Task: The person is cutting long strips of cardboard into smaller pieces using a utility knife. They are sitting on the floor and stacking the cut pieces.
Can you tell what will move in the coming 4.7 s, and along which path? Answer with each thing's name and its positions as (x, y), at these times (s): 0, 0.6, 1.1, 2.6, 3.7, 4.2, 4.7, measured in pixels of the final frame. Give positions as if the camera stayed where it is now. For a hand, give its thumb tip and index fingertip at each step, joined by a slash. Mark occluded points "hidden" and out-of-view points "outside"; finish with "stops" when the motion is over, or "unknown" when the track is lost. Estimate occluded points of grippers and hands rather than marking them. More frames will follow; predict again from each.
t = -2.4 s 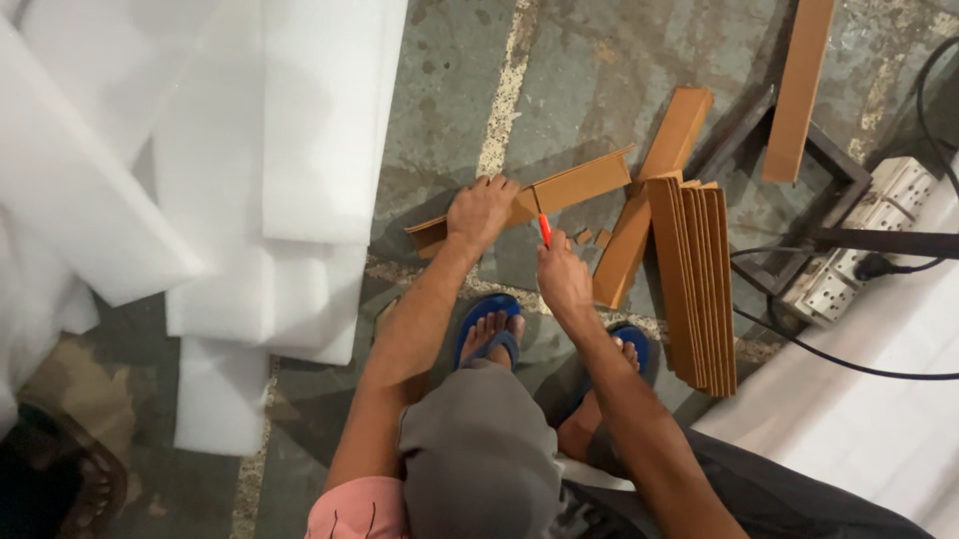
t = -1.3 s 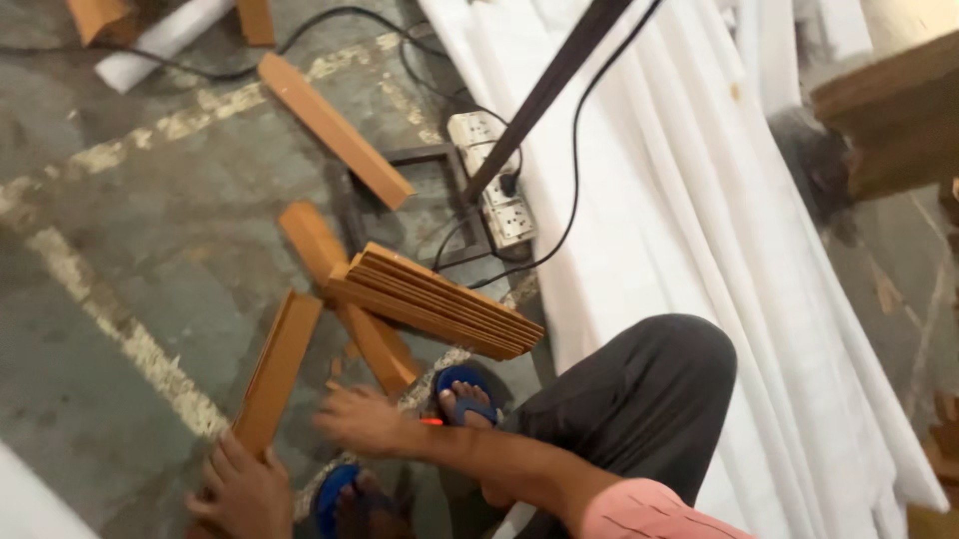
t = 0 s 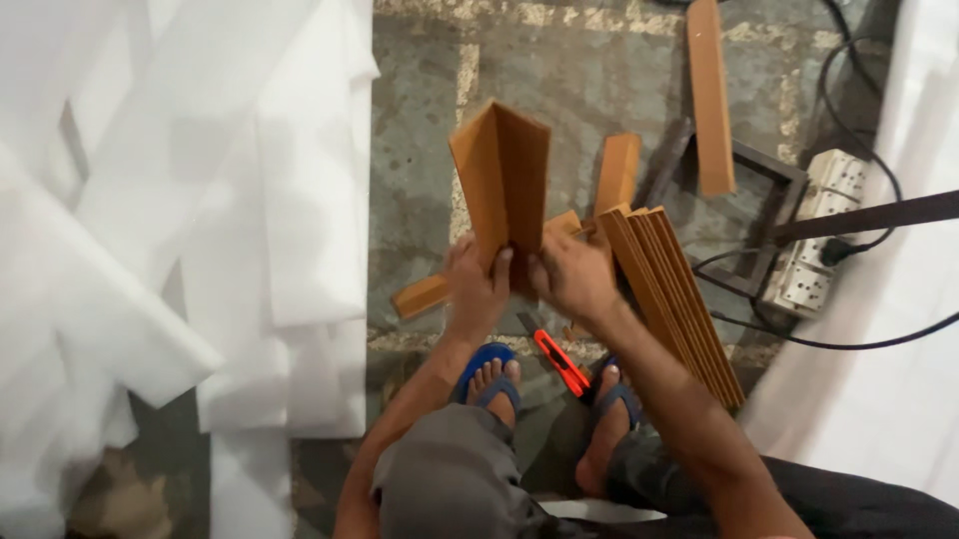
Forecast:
notched cardboard template strip: (450, 281) (450, 281) (450, 281) (545, 259) (452, 234) (456, 235) (472, 237)
brown cardboard angle strip: (505, 202) (537, 246) (546, 250) hidden hidden hidden hidden
brown cardboard angle strip: hidden hidden hidden (699, 290) (476, 256) (474, 259) (490, 261)
left hand: (508, 248)/(505, 239) (532, 285)/(539, 275) (530, 279)/(536, 270) (465, 290)/(457, 269) (420, 263)/(417, 244) (392, 305)/(358, 292) (388, 285)/(381, 275)
right hand: (531, 256)/(527, 237) (553, 285)/(562, 302) (553, 277)/(551, 277) (700, 302)/(716, 292) (536, 231)/(525, 215) (563, 218)/(578, 186) (575, 215)/(585, 194)

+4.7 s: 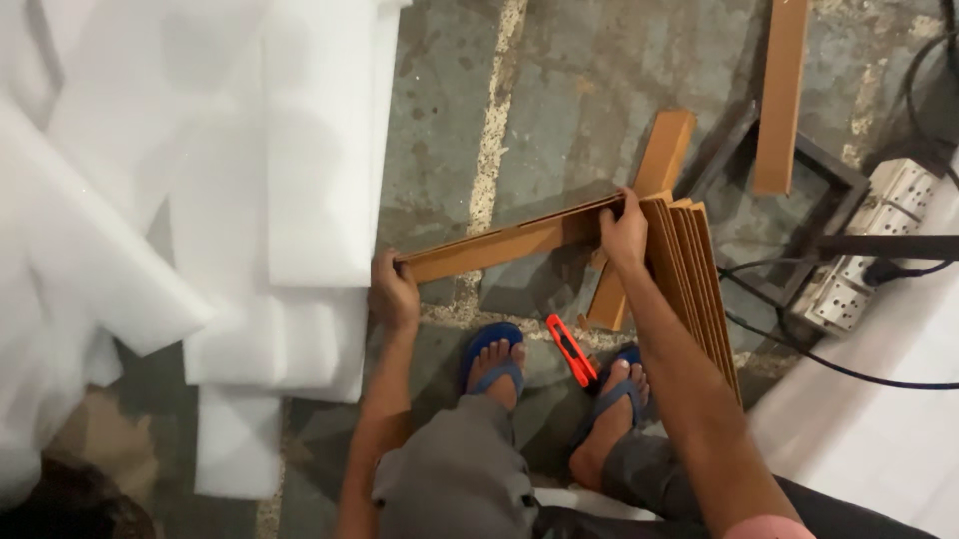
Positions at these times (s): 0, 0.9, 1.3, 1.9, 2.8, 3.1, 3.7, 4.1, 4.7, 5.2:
orange utility knife: (571, 350) (571, 350) (564, 323) (525, 264) (531, 275) (533, 258) (529, 230) (549, 326) (581, 395) (581, 395)
notched cardboard template strip: (509, 232) (503, 239) (512, 236) (517, 240) (516, 233) (514, 235) (517, 224) (519, 226) (507, 245) (546, 273)
brown cardboard angle strip: (511, 246) (504, 250) (514, 244) (518, 226) (516, 219) (518, 220) (522, 210) (522, 234) (512, 250) (504, 189)
left hand: (401, 261)/(395, 249) (398, 273)/(372, 255) (483, 269)/(475, 234) (493, 235)/(487, 230) (489, 232)/(494, 222) (498, 230)/(500, 220) (501, 231)/(507, 221) (502, 235)/(509, 219) (483, 279)/(479, 247) (517, 284)/(513, 265)
right hand: (606, 206)/(619, 184) (611, 214)/(622, 192) (566, 349)/(576, 324) (528, 284)/(535, 264) (536, 291)/(549, 282) (534, 277)/(548, 270) (532, 258)/(542, 253) (551, 341)/(562, 328) (518, 240)/(515, 236) (544, 206)/(538, 184)

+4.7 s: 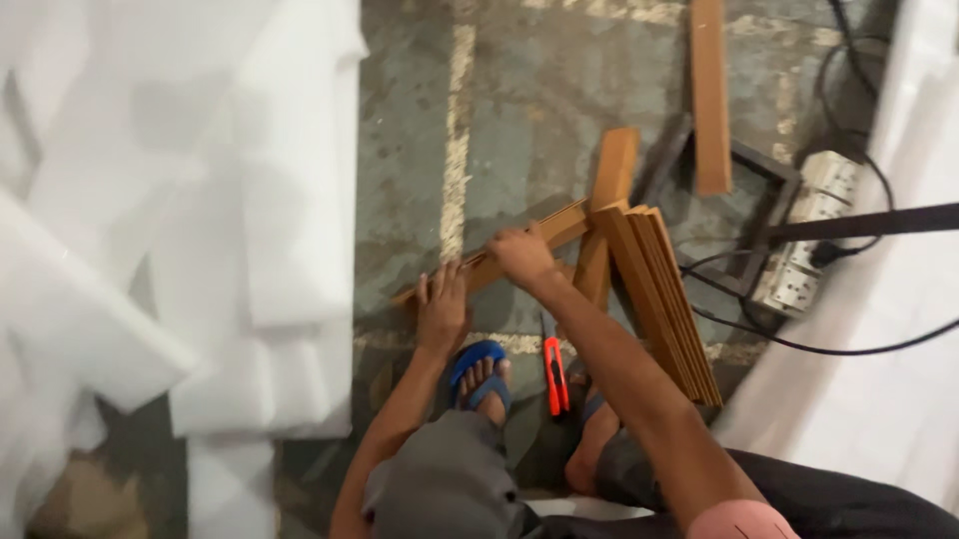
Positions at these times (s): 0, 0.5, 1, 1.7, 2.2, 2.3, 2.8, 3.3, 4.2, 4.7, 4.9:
notched cardboard template strip: (482, 262) (522, 284) (524, 281) (524, 281) (524, 281) (524, 281) (524, 281) (535, 276) (511, 334) (533, 334) (538, 338)
brown cardboard angle strip: (489, 268) (474, 210) (534, 229) (520, 266) (433, 254) (454, 249) outside hidden hidden hidden hidden
brown cardboard angle strip: hidden hidden hidden hidden hidden hidden hidden (683, 304) (683, 258) stops
left hand: (464, 299)/(457, 268) (497, 299)/(490, 281) (492, 274)/(497, 265) (499, 281)/(504, 271) (438, 258)/(449, 262) (449, 256)/(452, 260) (470, 264)/(463, 243) (453, 301)/(439, 281) (438, 349)/(434, 346) (444, 354)/(441, 349) (447, 356)/(444, 350)
right hand: (494, 258)/(490, 254) (513, 222)/(505, 202) (537, 280)/(532, 269) (526, 292)/(542, 299) (544, 327)/(553, 323) (539, 343)/(549, 314) (713, 78)/(713, 67) (699, 306)/(703, 302) (712, 278)/(720, 273) (707, 301)/(714, 289) (697, 304)/(707, 287)

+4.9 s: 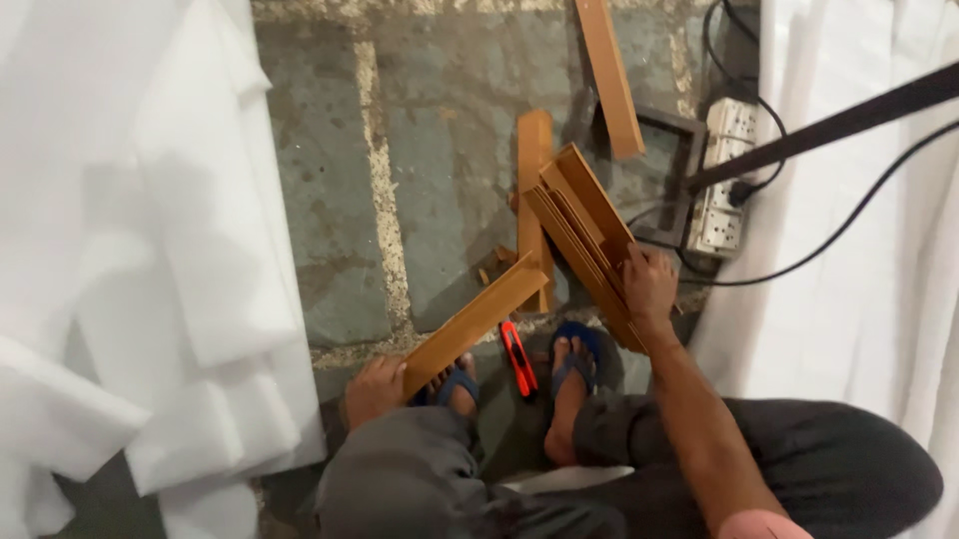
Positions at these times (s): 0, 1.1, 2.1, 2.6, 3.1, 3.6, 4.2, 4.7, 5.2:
orange utility knife: (517, 358) (517, 358) (517, 358) (517, 358) (517, 358) (517, 358) (506, 344) (455, 299) (440, 290)
notched cardboard template strip: (468, 326) (462, 342) (374, 254) (393, 260) (394, 262) (401, 266) (398, 277) (417, 272) (417, 264)
brown cardboard angle strip: (602, 225) (593, 199) (395, 268) (411, 275) (410, 275) (416, 275) (413, 283) (422, 259) (420, 254)
left hand: (402, 368)/(399, 363) (402, 369)/(398, 364) (328, 335)/(291, 327) (322, 319)/(294, 309) (320, 320)/(280, 314) (320, 323)/(298, 317) (393, 306)/(375, 277) (400, 276)/(400, 274) (400, 278)/(400, 269)
right hand: (628, 265)/(632, 247) (628, 220)/(630, 211) (467, 192)/(455, 166) (487, 214)/(489, 190) (493, 223)/(490, 204) (500, 221)/(495, 204) (503, 361)/(512, 330) (455, 318)/(464, 293) (441, 306)/(447, 292)

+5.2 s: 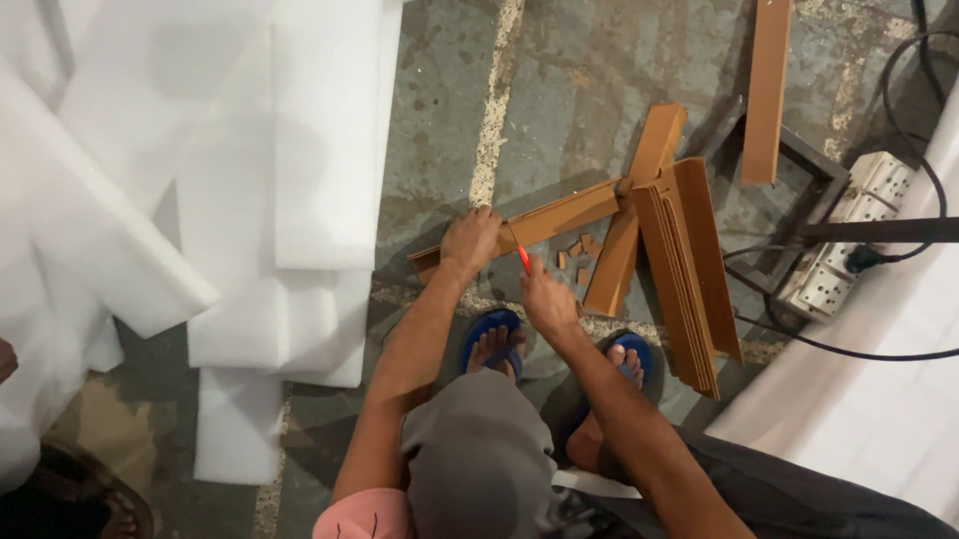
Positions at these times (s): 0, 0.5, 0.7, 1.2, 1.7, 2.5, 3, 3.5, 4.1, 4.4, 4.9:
orange utility knife: (524, 259) (519, 249) (540, 275) (532, 246) (531, 241) (570, 359) stops
notched cardboard template strip: (520, 228) (524, 225) (517, 225) (511, 225) (513, 222) (523, 232) (532, 254) (597, 232) stops
brown cardboard angle strip: (518, 217) (519, 216) (520, 213) (513, 211) (512, 210) (525, 245) (516, 219) (613, 209) (740, 296) (682, 309) (682, 285)
left hand: (490, 234)/(492, 225) (492, 229)/(492, 221) (493, 231)/(504, 210) (496, 220)/(498, 214) (497, 219)/(500, 211) (491, 266)/(493, 233) (508, 270)/(506, 247) (582, 262)/(581, 246) (670, 333)/(682, 313) (628, 336)/(648, 314) (614, 305)/(619, 297)
right hand: (523, 275)/(532, 264) (517, 268)/(530, 263) (537, 288)/(549, 279) (528, 262)/(542, 257) (528, 248)/(540, 242) (543, 277)/(545, 258) (529, 218)/(526, 205) (621, 291)/(629, 286) (698, 343)/(672, 346) (673, 382)/(671, 334) (705, 412)/(717, 337)

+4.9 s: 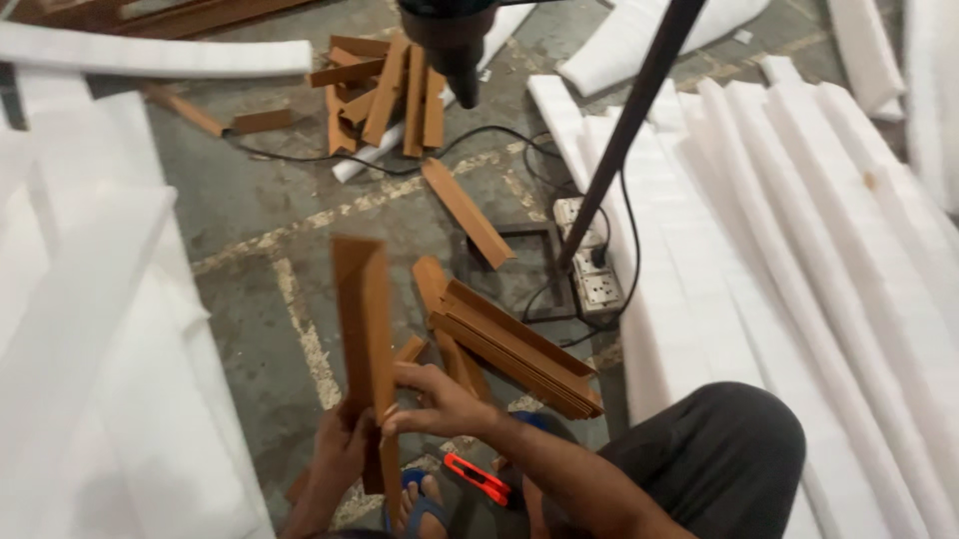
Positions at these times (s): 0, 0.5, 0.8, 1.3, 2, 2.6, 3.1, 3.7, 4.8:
notched cardboard template strip: (408, 353) (408, 353) (408, 353) (408, 353) (408, 353) (387, 419) (338, 388) (348, 391) (346, 392)
brown cardboard angle strip: (367, 367) (341, 363) (344, 360) (309, 380) hidden hidden hidden hidden hidden
brown cardboard angle strip: (521, 329) (521, 329) (521, 329) (521, 329) (521, 329) (386, 315) (360, 399) (369, 404) (368, 404)
left hand: (370, 410)/(377, 402) (345, 400)/(351, 387) (345, 389)/(356, 391) (303, 393)/(303, 386) (323, 437)/(303, 424) (324, 461)/(324, 450) (284, 430)/(267, 421) (271, 464)/(251, 456) (269, 470)/(231, 464)
right hand: (387, 432)/(369, 383) (370, 417)/(392, 411) (361, 403)/(384, 395) (392, 442)/(382, 413) (501, 309)/(505, 294) (408, 314)/(398, 303) (372, 351)/(368, 343) (398, 321)/(392, 308) (398, 327)/(392, 304)

